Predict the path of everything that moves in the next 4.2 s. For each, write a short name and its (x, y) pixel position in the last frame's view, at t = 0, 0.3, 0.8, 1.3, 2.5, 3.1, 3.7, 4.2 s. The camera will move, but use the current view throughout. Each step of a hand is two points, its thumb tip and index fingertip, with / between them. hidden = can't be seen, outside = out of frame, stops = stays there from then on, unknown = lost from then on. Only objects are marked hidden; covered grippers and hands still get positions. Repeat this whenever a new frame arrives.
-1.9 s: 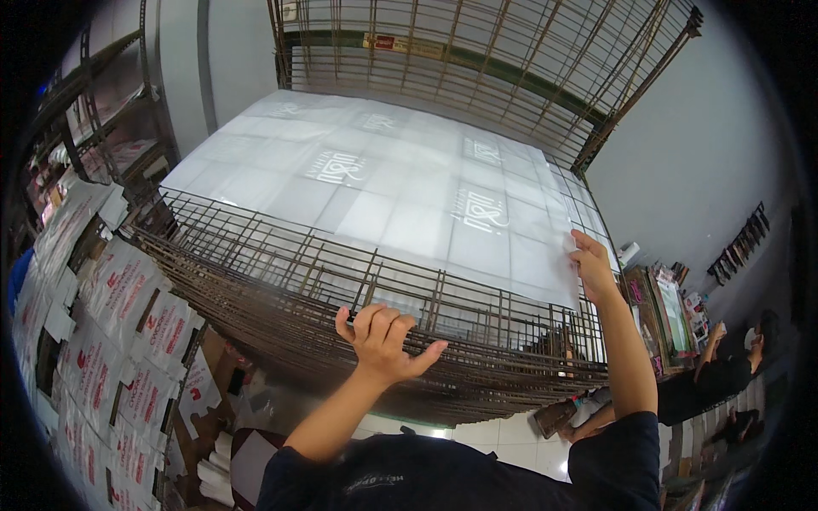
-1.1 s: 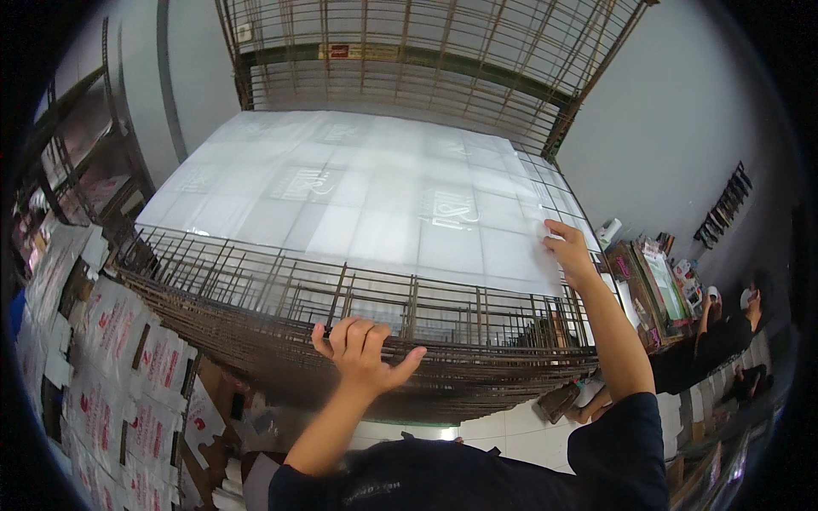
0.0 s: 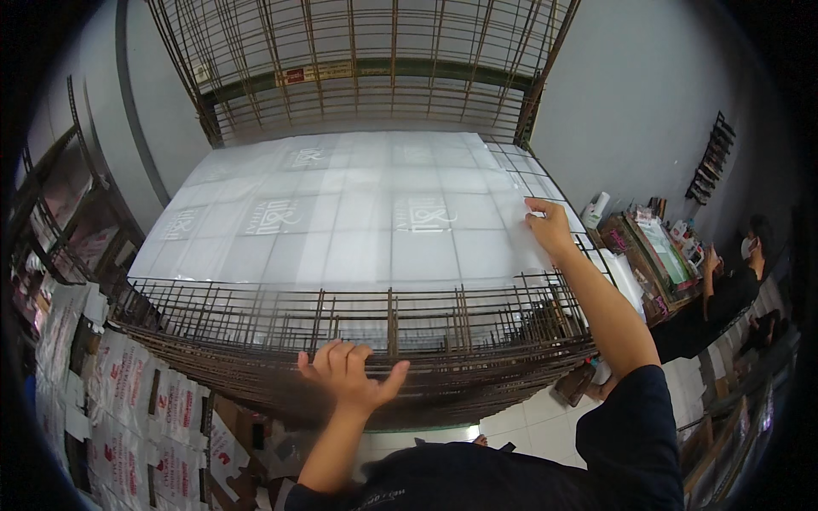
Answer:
left hand: (404, 361)/(367, 356) (400, 360)/(364, 356) (401, 366)/(360, 359) (399, 368)/(357, 358) (407, 364)/(366, 355) (391, 367)/(349, 362) stops
right hand: (528, 219)/(527, 203) (524, 217)/(524, 204) (523, 215)/(523, 201) (522, 216)/(520, 202) (629, 295)/(630, 280) (543, 269)/(532, 242) (541, 268)/(533, 249) (560, 253)/(551, 227)

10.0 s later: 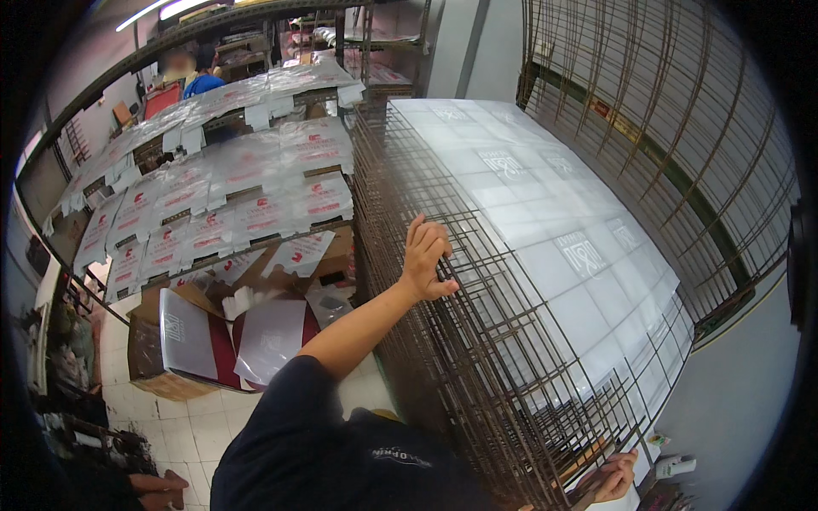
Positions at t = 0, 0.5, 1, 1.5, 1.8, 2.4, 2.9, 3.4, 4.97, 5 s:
right hand: (621, 472)/(624, 456) (621, 472)/(621, 457) (621, 472)/(624, 457) (620, 471)/(618, 459) (620, 471)/(617, 459) (621, 469)/(619, 456) (618, 467)/(613, 458) (617, 468)/(612, 458) (603, 469)/(601, 463) (599, 467)/(598, 462)

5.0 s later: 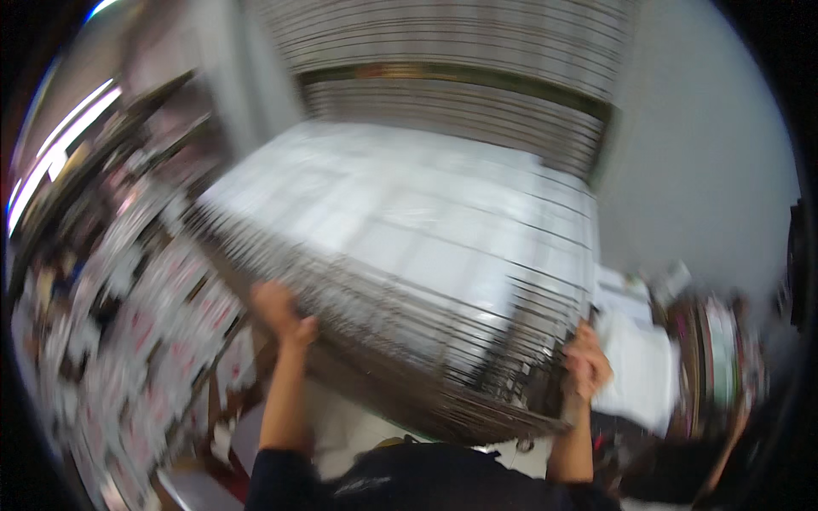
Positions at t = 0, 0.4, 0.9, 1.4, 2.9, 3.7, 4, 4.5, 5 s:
left hand: (314, 318)/(292, 293) (285, 306)/(273, 282) (284, 311)/(273, 287) (301, 315)/(288, 294) (322, 309)/(305, 295) (324, 308)/(305, 294) (329, 309)/(308, 293) (346, 328)/(320, 290) (340, 331)/(322, 294)
right hand: (574, 359)/(570, 355) (561, 353)/(556, 347) (561, 353)/(557, 348) (568, 356)/(561, 351) (582, 318)/(576, 308) (585, 324)/(582, 302) (594, 333)/(594, 305) (651, 387)/(663, 357) (513, 399)/(572, 370)

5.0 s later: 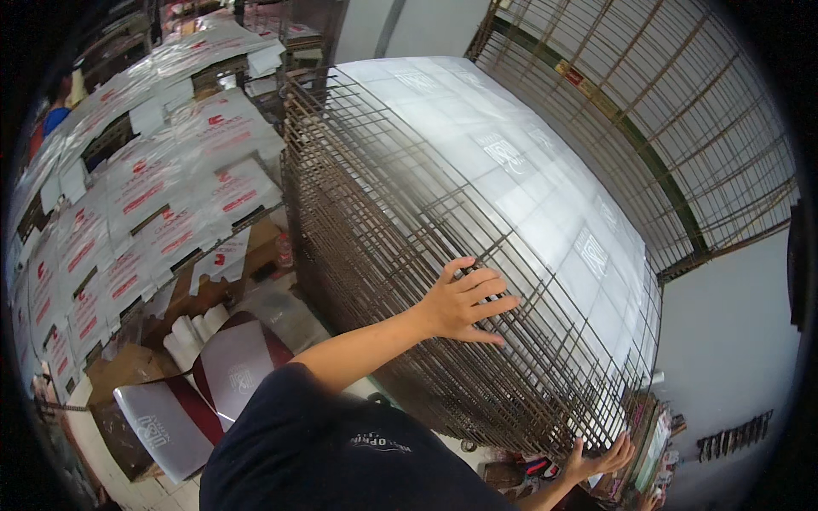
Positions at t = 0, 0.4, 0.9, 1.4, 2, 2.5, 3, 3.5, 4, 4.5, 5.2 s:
left hand: (503, 341)/(514, 302) (503, 339)/(514, 310) (486, 356)/(519, 310) (492, 332)/(517, 309) (500, 308)/(509, 309) (488, 327)/(511, 309) (492, 326)/(512, 310) (496, 325)/(511, 310) (490, 324)/(495, 303) stops

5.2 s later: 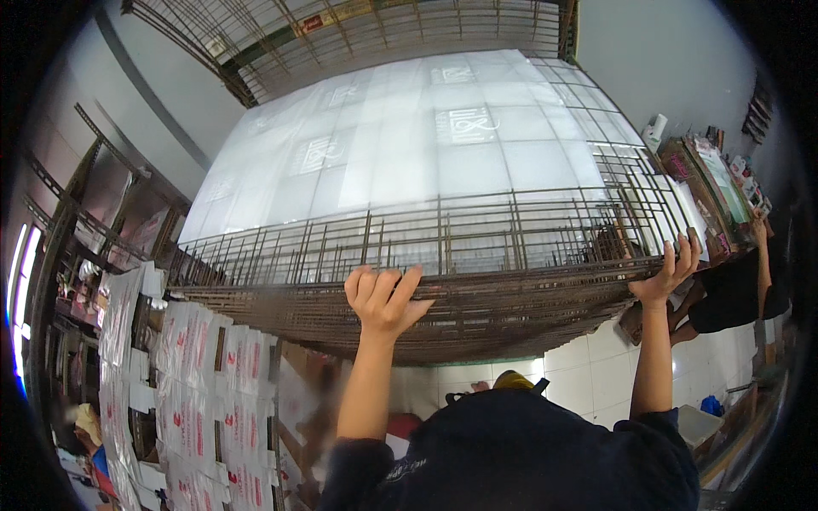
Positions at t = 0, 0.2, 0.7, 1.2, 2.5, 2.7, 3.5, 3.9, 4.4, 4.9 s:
left hand: (436, 287)/(417, 269) (443, 286)/(415, 268) (428, 284)/(417, 274) (431, 282)/(415, 274) (434, 281)/(415, 276) (439, 282)/(413, 275) (433, 284)/(415, 277) (438, 285)/(426, 270) (443, 268)/(437, 257) (445, 270)/(435, 252)
right hand: (632, 257)/(667, 241) (637, 249)/(669, 240) (636, 249)/(666, 241) (635, 248)/(667, 240) (633, 248)/(664, 243) (633, 247)/(665, 242) (633, 255)/(667, 240) (635, 252)/(674, 236) (624, 247)/(674, 223) (623, 253)/(675, 220)

